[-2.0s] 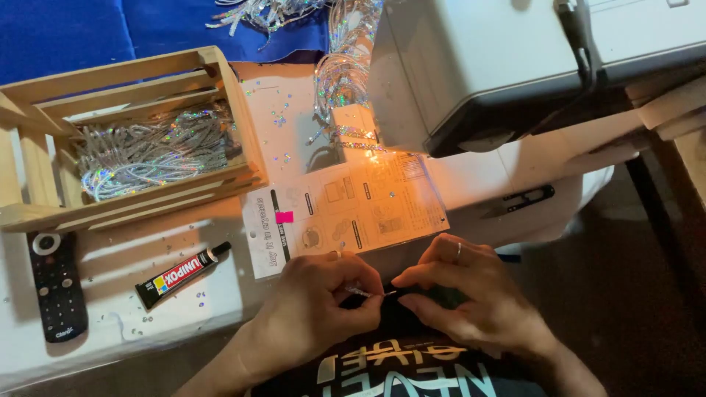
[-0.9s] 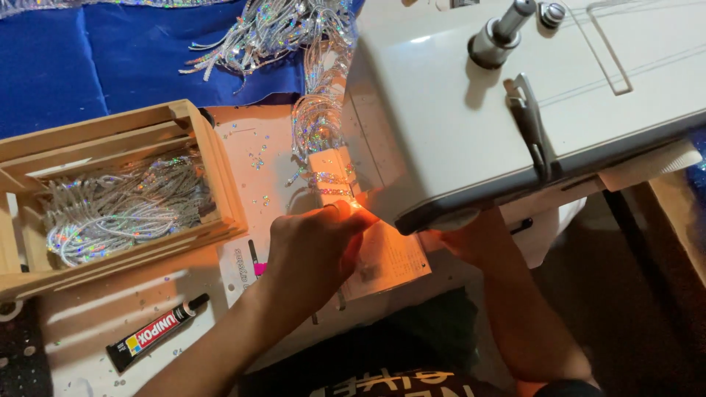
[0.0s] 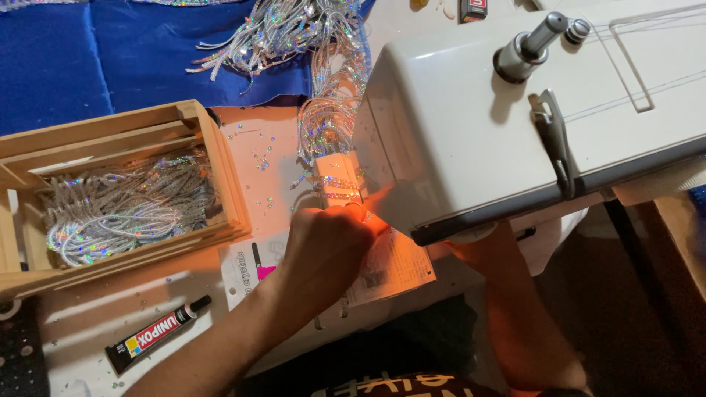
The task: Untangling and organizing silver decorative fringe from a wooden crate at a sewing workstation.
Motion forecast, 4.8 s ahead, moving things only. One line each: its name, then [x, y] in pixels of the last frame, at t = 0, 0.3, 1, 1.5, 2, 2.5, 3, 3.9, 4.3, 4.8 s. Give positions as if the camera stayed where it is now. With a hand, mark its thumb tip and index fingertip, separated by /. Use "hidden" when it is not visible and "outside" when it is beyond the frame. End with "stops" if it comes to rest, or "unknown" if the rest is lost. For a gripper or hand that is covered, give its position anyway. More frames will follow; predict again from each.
left hand: [344, 238]/[342, 257] [349, 241]/[349, 257] [357, 237]/[354, 250] [369, 242]/[359, 254] [377, 236]/[359, 252] [377, 230]/[359, 250] [370, 233]/[354, 248] [367, 273]/[368, 275] [380, 303]/[342, 312] [287, 346]/[360, 311]
right hand: [414, 220]/[434, 197] [423, 224]/[443, 203] [425, 223]/[449, 209] [425, 222]/[452, 212] [428, 220]/[458, 215] [431, 217]/[464, 219] [435, 216]/[471, 222] [461, 265]/[485, 265] [454, 324]/[437, 330] [393, 340]/[392, 325]

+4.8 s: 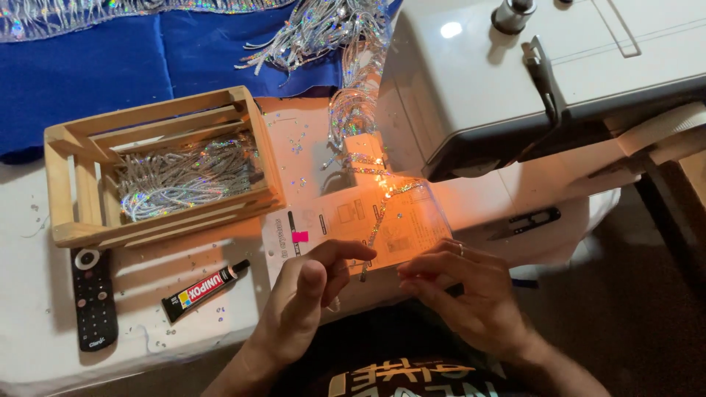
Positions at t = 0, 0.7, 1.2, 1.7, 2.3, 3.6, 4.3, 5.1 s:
silver sequin strand: [381, 214] [381, 214] [381, 214] [381, 214] [350, 197] [338, 178] stops
silver sequin strand: [333, 304] [377, 281] [397, 298] [404, 298] [427, 233] [333, 226] stops
left hand: [310, 264]/[375, 262] [373, 287]/[388, 262] [374, 293]/[342, 270] [354, 282]/[346, 279] [317, 206]/[307, 213] [434, 246]/[419, 257] [432, 255]/[425, 264] [413, 252]/[409, 266]
right hand: [404, 285]/[404, 272] [387, 282]/[382, 289] [418, 292]/[421, 298] [433, 295]/[435, 297] [448, 231]/[454, 235] [435, 245]/[440, 251] [436, 255]/[447, 261] [456, 262]/[458, 263]

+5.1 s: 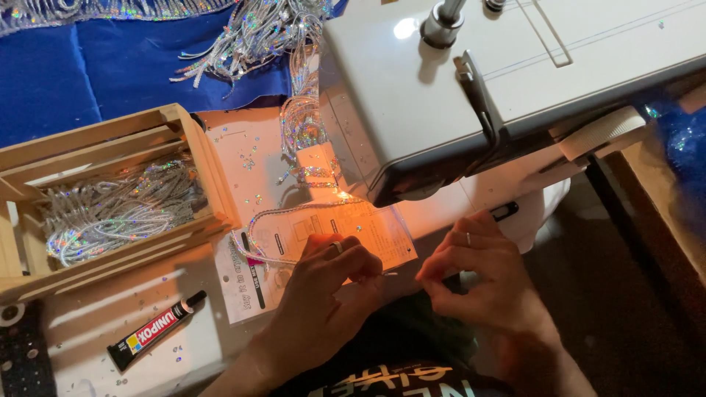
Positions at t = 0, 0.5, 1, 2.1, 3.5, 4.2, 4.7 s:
silver sequin strand: [287, 261] [290, 263] [270, 262] [275, 251] [326, 221] [335, 214] [278, 244]
left hand: [376, 276]/[373, 292] [399, 280]/[386, 288] [366, 222]/[368, 217] [354, 218]/[351, 231] [301, 219]/[303, 208] [347, 231]/[346, 221] [373, 217]/[365, 223]
right hand: [422, 278]/[424, 281] [403, 280]/[408, 271] [408, 213]/[416, 215] [434, 198]/[399, 206] [390, 211]/[403, 194] [400, 201]/[421, 164] [407, 209]/[439, 218]

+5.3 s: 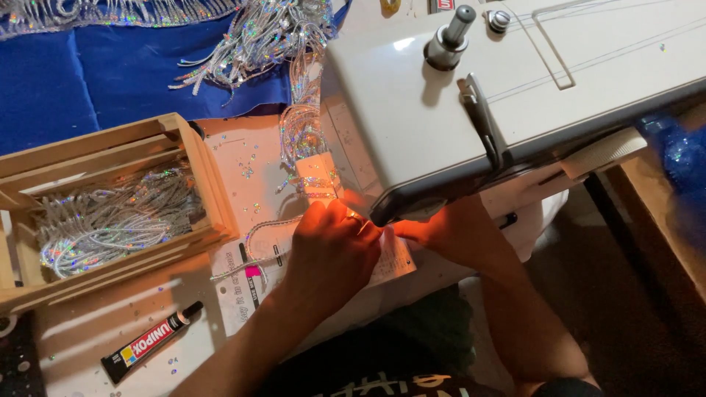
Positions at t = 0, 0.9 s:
right hand: [407, 220]/[437, 227] [398, 216]/[425, 219]

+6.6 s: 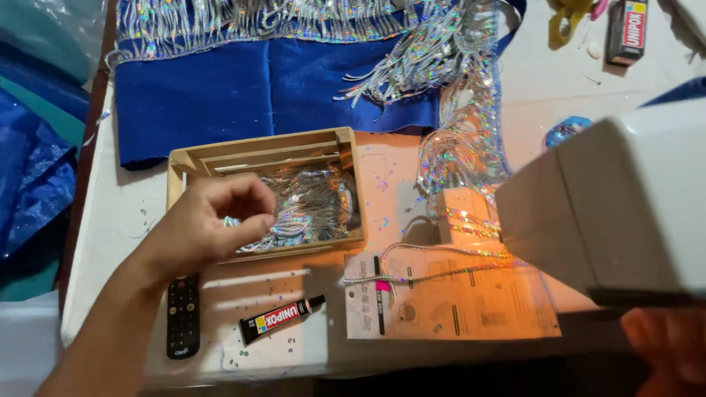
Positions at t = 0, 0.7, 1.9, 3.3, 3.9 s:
silver sequin strand: [234, 222] [532, 396] [538, 285] [533, 278] [487, 286]
left hand: [275, 227]/[276, 226] outside [510, 301]/[516, 291] [510, 300]/[499, 298] [460, 285]/[461, 262]
right hand: outside outside/[615, 390] [554, 280]/[578, 289] [541, 280]/[562, 295] [538, 279]/[557, 285]

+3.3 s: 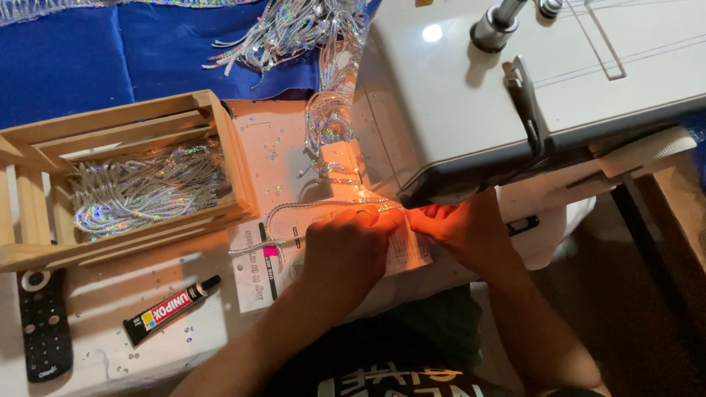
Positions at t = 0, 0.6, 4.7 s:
silver sequin strand: [402, 212] [365, 225] [343, 240]
left hand: [387, 237]/[379, 237] [332, 228]/[332, 207] [193, 181]/[186, 183]

